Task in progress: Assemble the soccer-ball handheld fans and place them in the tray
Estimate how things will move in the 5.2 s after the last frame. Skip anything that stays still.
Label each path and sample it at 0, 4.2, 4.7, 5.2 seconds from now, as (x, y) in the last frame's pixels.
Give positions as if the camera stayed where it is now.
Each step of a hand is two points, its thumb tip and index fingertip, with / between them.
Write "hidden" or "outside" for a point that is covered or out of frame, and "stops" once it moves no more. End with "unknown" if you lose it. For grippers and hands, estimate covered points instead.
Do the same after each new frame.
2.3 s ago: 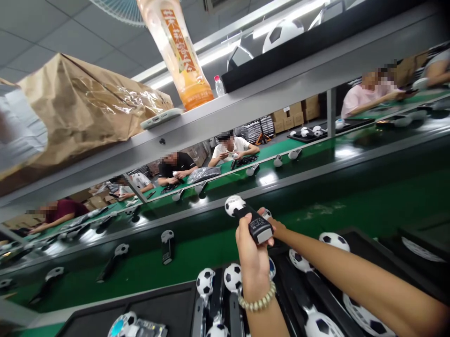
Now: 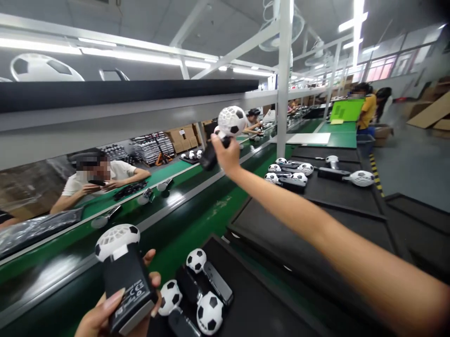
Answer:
soccer-ball handheld fan: hidden outside outside (57, 330)
soccer-ball handheld fan: hidden (117, 281) (81, 316) (141, 264)
left hand: (128, 287)/(133, 257) (145, 263)/(130, 262) (98, 294)/(87, 296) unknown

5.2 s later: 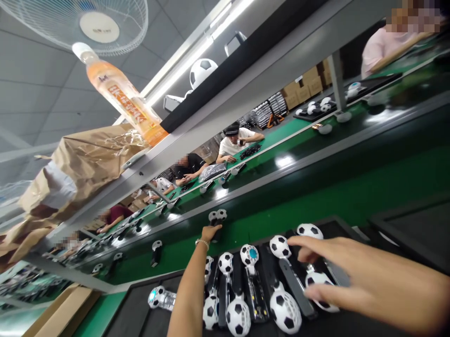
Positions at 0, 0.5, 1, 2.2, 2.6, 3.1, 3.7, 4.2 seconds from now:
soccer-ball handheld fan: (225, 223) (274, 203) (248, 217) (249, 218) (252, 219) (252, 220) (218, 227) (215, 234)
soccer-ball handheld fan: (259, 208) (308, 189) (292, 209) (291, 208) (295, 207) (295, 206) (334, 215) (340, 222)
right hand: (306, 278)/(286, 242) (291, 188)/(284, 191) (287, 193)/(278, 200) (288, 198)/(279, 203) (289, 196)/(281, 201) (291, 196)/(284, 200) (319, 242)/(325, 226) (317, 222)/(326, 207)

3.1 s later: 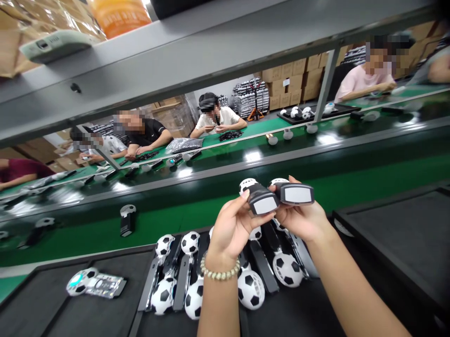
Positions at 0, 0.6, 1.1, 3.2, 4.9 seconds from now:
soccer-ball handheld fan: (257, 197) (203, 204) (195, 220) outside hidden
soccer-ball handheld fan: (290, 191) (329, 202) (319, 211) (331, 245) (331, 245)
left hand: (248, 193)/(261, 191) (217, 197)/(222, 194) (222, 203)/(224, 195) outside/(383, 285) outside/(400, 297)
right hand: (286, 181)/(283, 182) (308, 229)/(313, 214) (302, 209)/(307, 197) outside outside

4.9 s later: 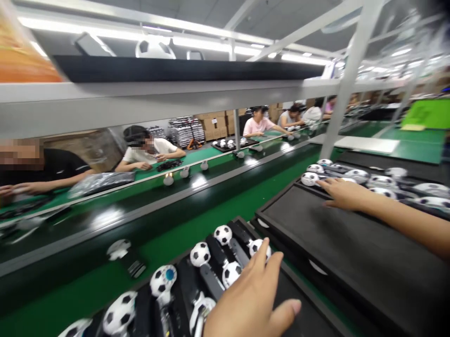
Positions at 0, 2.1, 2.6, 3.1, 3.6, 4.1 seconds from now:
soccer-ball handheld fan: (127, 257) (207, 226) (211, 228) (224, 221) (317, 149) (444, 228)
left hand: (299, 312)/(280, 255) (220, 225)/(201, 211) (222, 226)/(209, 216) (240, 244)/(232, 233) (210, 255)/(182, 233) (206, 250)/(182, 222)
right hand: (326, 202)/(316, 185) (206, 214)/(204, 225) (207, 207)/(208, 228) (224, 204)/(201, 212) (322, 148)/(307, 146) (406, 187)/(402, 190)

